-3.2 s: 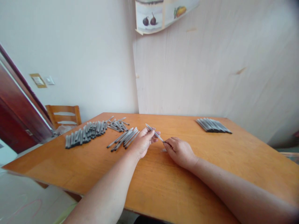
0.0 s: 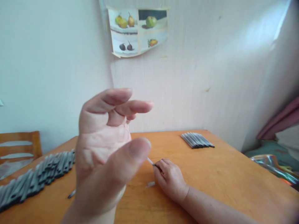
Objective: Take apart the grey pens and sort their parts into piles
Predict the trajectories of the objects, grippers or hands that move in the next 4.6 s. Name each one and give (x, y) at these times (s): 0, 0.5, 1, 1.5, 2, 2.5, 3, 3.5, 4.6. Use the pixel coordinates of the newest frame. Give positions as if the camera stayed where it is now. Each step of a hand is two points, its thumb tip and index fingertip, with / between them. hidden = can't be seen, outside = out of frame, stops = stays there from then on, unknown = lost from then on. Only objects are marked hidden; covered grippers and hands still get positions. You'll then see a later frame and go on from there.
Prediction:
grey translucent pen barrel: (149, 161) (146, 153) (144, 153) (142, 155) (143, 155) (144, 155) (143, 155) stops

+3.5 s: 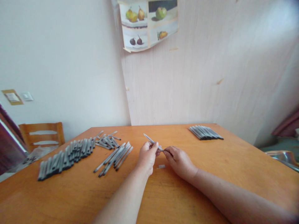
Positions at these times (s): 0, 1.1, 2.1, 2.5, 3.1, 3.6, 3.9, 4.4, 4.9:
grey translucent pen barrel: (153, 142) (152, 143) (154, 143) (155, 142) (154, 143) (155, 143) (151, 143) (146, 143) (147, 143)
small black pen tip: hidden hidden hidden hidden hidden (167, 150) (166, 152) (164, 160) (164, 164)
right hand: (166, 152)/(164, 156) (166, 153)/(163, 155) (167, 154)/(166, 155) (167, 153)/(166, 154) (167, 154)/(166, 154) (168, 154)/(167, 154) (167, 155)/(166, 156) (166, 161)/(165, 162) (168, 159)/(165, 160)

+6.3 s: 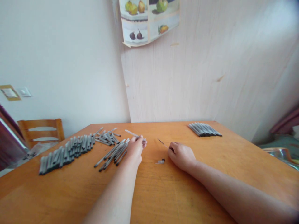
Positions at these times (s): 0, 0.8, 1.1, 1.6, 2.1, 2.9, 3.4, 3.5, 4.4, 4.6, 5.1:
grey translucent pen barrel: (135, 135) (148, 136) (155, 135) (150, 142) (148, 143) stops
clear pen cap: (160, 162) (160, 162) (160, 162) (160, 162) (160, 162) (160, 162) (160, 162) (160, 163) (165, 168) stops
left hand: (143, 136)/(143, 138) (155, 144)/(152, 143) (158, 146)/(157, 145) (147, 149)/(148, 149) (147, 148)/(146, 151) (143, 147)/(140, 149) (146, 146)/(141, 147) (145, 145)/(141, 147) (162, 155)/(163, 155) (165, 162)/(166, 162) (159, 163)/(161, 163)
right hand: (171, 149)/(172, 153) (169, 149)/(168, 151) (170, 148)/(168, 148) (170, 148)/(169, 150) (170, 148)/(168, 151) (169, 148)/(168, 151) (165, 158)/(163, 159) (163, 163)/(163, 162) (170, 150)/(165, 147) (168, 153)/(163, 152) (169, 153)/(162, 146)

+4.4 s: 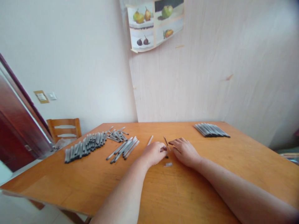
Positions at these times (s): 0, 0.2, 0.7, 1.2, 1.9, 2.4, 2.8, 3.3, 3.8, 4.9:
left hand: (166, 152)/(167, 152) (168, 159)/(169, 159) (163, 160)/(165, 160) (163, 160)/(165, 158) (158, 153)/(161, 154) (147, 145)/(148, 146) (134, 144)/(133, 145) (135, 145)/(134, 146) (162, 145)/(163, 145) (166, 146)/(163, 152)
right hand: (174, 148)/(169, 146) (172, 151)/(167, 150) (173, 151)/(166, 145) (173, 150)/(167, 146) (174, 153)/(166, 147) (174, 152)/(167, 148) (174, 151)/(168, 147) (174, 150)/(169, 146) (172, 139)/(169, 145) (170, 140)/(170, 149)

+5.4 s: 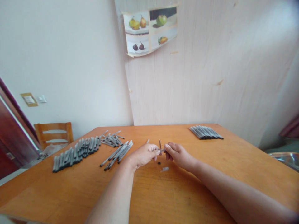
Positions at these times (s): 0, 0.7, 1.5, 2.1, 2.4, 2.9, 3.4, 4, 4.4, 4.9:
grey pen with black end: (162, 151) (162, 151) (162, 151) (164, 148) (163, 149) (161, 150) (157, 146) (162, 149) (162, 146) (171, 142)
left hand: (162, 152)/(160, 157) (162, 152)/(161, 157) (162, 151)/(162, 157) (164, 151)/(164, 154) (163, 152)/(163, 155) (162, 150)/(164, 155) (157, 140)/(159, 142) (150, 134)/(157, 135) (146, 132)/(145, 134) (158, 147)/(157, 146)
right hand: (165, 146)/(166, 155) (165, 146)/(167, 157) (165, 147)/(167, 155) (168, 144)/(169, 153) (167, 144)/(168, 153) (168, 143)/(168, 151) (167, 141)/(166, 147) (163, 147)/(160, 154) (163, 145)/(163, 154) (170, 141)/(170, 147)

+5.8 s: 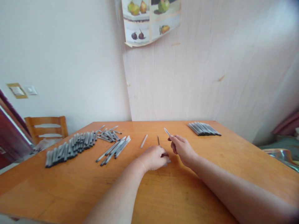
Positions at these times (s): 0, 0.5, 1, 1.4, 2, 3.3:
small black pen tip: (157, 158) (157, 158) (157, 158) (157, 158) (157, 158) (149, 160)
left hand: (168, 160)/(167, 164) (172, 167)/(172, 169) (157, 148)/(161, 148) (151, 143)/(151, 146) (147, 146)/(146, 148) (148, 160)/(147, 158)

